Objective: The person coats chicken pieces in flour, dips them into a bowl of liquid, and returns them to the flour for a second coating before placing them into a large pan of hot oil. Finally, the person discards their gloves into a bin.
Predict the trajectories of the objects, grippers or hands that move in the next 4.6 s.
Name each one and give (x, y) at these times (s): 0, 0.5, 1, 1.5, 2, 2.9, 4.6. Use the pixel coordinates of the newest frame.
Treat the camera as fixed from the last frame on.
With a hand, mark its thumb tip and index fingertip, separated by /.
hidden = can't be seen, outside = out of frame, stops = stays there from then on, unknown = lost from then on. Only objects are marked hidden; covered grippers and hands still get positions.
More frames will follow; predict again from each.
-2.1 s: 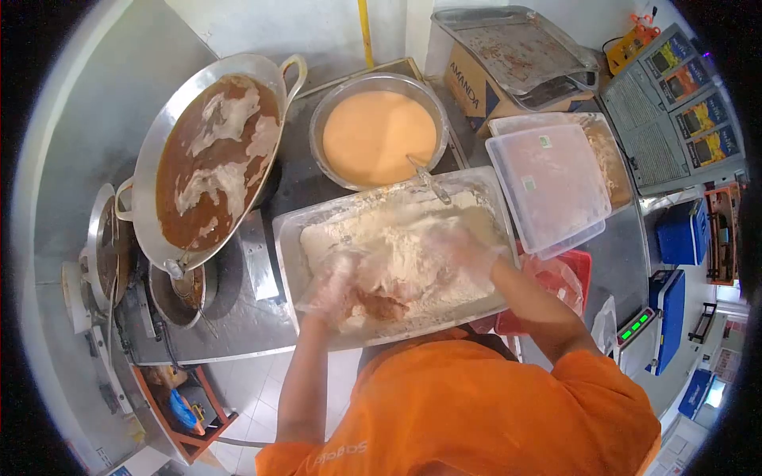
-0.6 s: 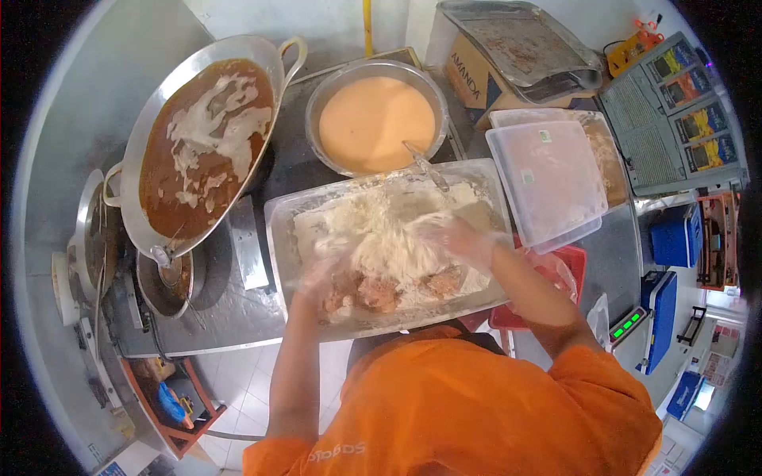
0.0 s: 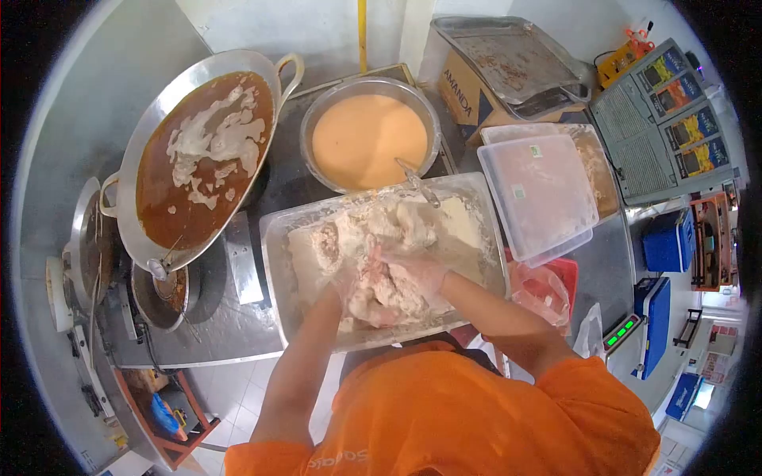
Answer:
heap of floured chicken pieces: (387, 286) (375, 257) (373, 270) (375, 267) (370, 273) (372, 265) (379, 281)
left hand: (359, 247)/(372, 254) (313, 224)/(328, 229) (314, 253)/(322, 259) (350, 263)/(360, 270) (319, 274)/(328, 283) (298, 229)/(320, 221) (362, 249)/(372, 253)
right hand: (391, 267)/(392, 256) (427, 205)/(422, 211) (439, 255)/(453, 247) (393, 244)/(386, 250) (416, 290)/(418, 278) (411, 236)/(408, 227) (389, 255)/(385, 248)

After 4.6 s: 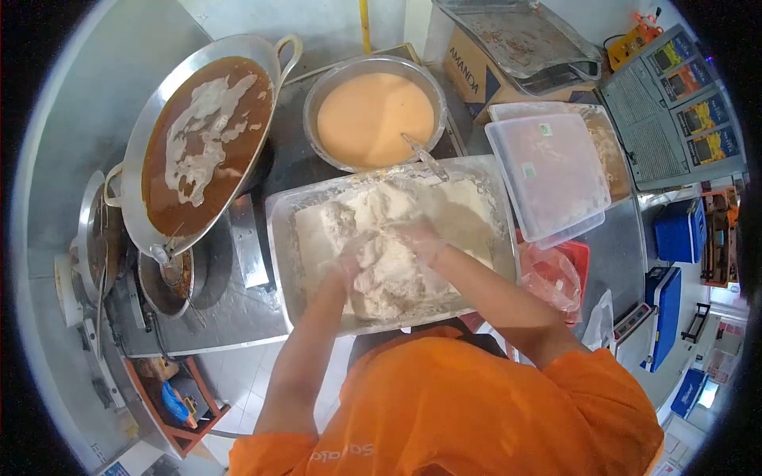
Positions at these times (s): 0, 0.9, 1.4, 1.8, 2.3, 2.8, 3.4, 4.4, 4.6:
heap of floured chicken pieces: (386, 262) (393, 245) (386, 250) (379, 259) (382, 244) (388, 243) (394, 262) (390, 240) (396, 255)
left hand: (368, 229)/(379, 233) (324, 223)/(332, 224) (356, 214)/(364, 217) (331, 260)/(349, 259) (340, 258)/(337, 260) (359, 211)/(366, 223) (373, 239)/(377, 241) (342, 235)/(351, 231) (318, 253)/(328, 250)
right hand: (395, 234)/(392, 228) (446, 219)/(449, 201) (400, 204)/(386, 212) (420, 253)/(419, 246) (420, 218)/(416, 208) (399, 201)/(393, 209) (426, 240)/(413, 239) (423, 252)/(407, 245) (450, 241)/(442, 240)

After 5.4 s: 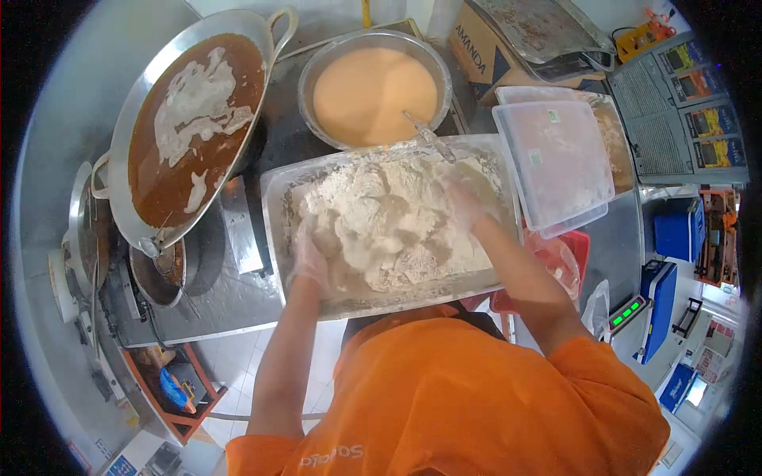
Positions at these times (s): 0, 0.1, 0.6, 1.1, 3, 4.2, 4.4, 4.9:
heap of floured chicken pieces: (383, 226) (379, 222) (395, 226) (389, 236) (391, 229) (389, 231) (387, 225) (402, 231)
left hand: (311, 217)/(325, 216) (301, 191)/(325, 187) (325, 188)/(342, 198) (357, 200)/(361, 195) (337, 198)/(344, 199) (312, 212)/(317, 209) (332, 194)/(343, 190) (371, 202)/(389, 203)
right hand: (436, 175)/(432, 176) (428, 175)/(426, 171) (429, 192)/(427, 178) (402, 206)/(401, 207) (414, 188)/(413, 191) (461, 177)/(460, 180) (450, 181)/(441, 189) (436, 209)/(432, 210)

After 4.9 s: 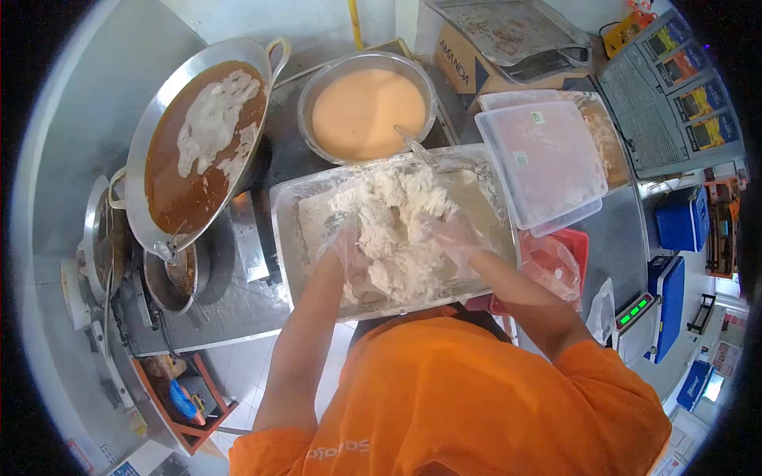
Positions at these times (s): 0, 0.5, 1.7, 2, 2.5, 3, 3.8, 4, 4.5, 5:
flour-coated chicken piece: hidden (397, 227) (184, 179) (213, 164) hidden hidden hidden hidden hidden hidden
flour-coated chicken piece: hidden hidden hidden hidden hidden (378, 221) (331, 271) (310, 268) (162, 223) (179, 206)
left hand: (366, 210)/(383, 211) (386, 244)/(364, 225) (342, 319)/(322, 286) (334, 320)/(321, 297) (336, 285)/(316, 269) (326, 271)/(319, 269) (316, 267)/(321, 260) (324, 260)/(331, 249) (350, 297)/(334, 279) (325, 255)/(311, 250)
right hand: (424, 212)/(422, 215) (415, 230)/(419, 222) (183, 168)/(179, 165) (206, 137)/(208, 134) (351, 203)/(365, 196) (368, 219)/(370, 203) (351, 274)/(346, 261) (318, 267)/(311, 254) (160, 223)/(160, 214) (284, 206)/(299, 192)

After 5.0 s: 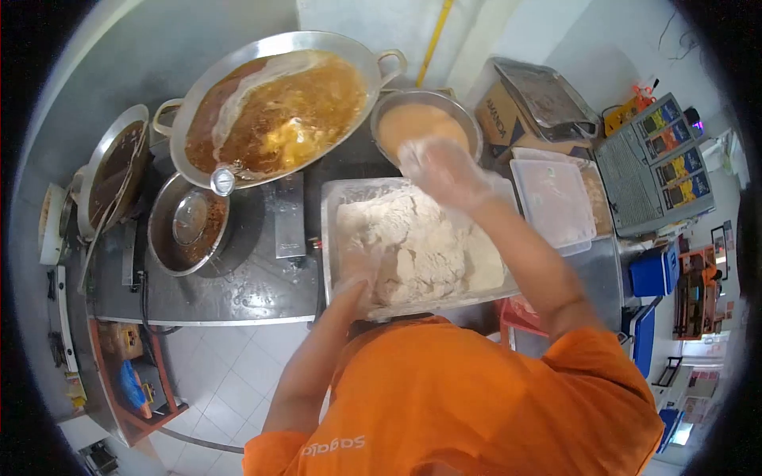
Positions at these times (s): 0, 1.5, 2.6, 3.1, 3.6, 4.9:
flour-coated chicken piece: hidden hidden hidden (461, 214) (461, 227) (291, 124)
left hand: (378, 242)/(359, 238) (389, 280)/(377, 263) (375, 229)/(364, 228) (405, 221)/(399, 210) (412, 221)/(415, 215) (394, 291)/(372, 267)
right hand: (406, 168)/(416, 163) (393, 129)/(376, 100) (483, 193)/(488, 194) (455, 214)/(461, 202) (458, 226)/(456, 202) (303, 111)/(300, 110)

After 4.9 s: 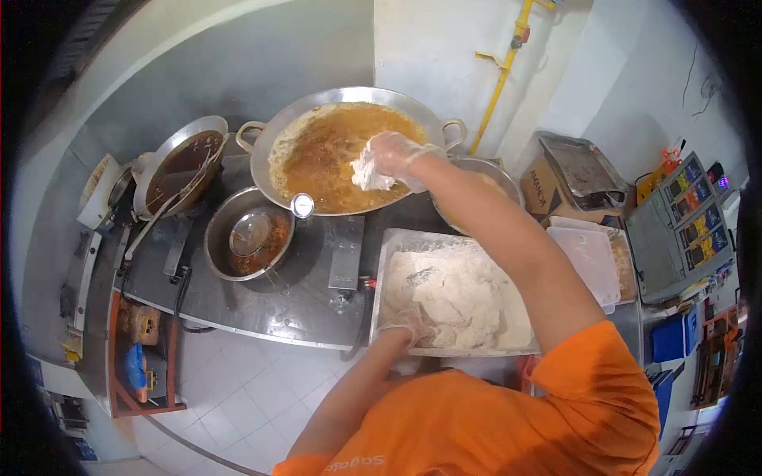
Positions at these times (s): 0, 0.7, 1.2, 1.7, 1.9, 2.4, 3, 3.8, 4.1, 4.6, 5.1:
flour-coated chicken piece: hidden hidden hidden hidden (506, 283) (469, 282) (479, 268) (353, 179) hidden hidden hidden
flour-coated chicken piece: hidden hidden hidden hidden hidden hidden hidden hidden hidden (479, 308) (468, 284)
left hand: (434, 332)/(416, 309) (433, 308)/(416, 303) (449, 279)/(444, 284) (456, 300)/(446, 291) (451, 298)/(448, 285) (467, 291)/(457, 283) (442, 329)/(426, 316) (429, 328)/(423, 319) (426, 321)/(417, 312) (452, 293)/(432, 283) (463, 290)/(454, 279)
right hand: (383, 161)/(380, 160) (505, 233)/(507, 234) (484, 291)/(486, 286) (499, 291)/(500, 293) (504, 282)/(506, 269) (469, 297)/(473, 292) (476, 258)/(480, 255) (354, 142)/(351, 141) (469, 249)/(482, 246) (477, 314)/(482, 303) (478, 294)/(481, 273)

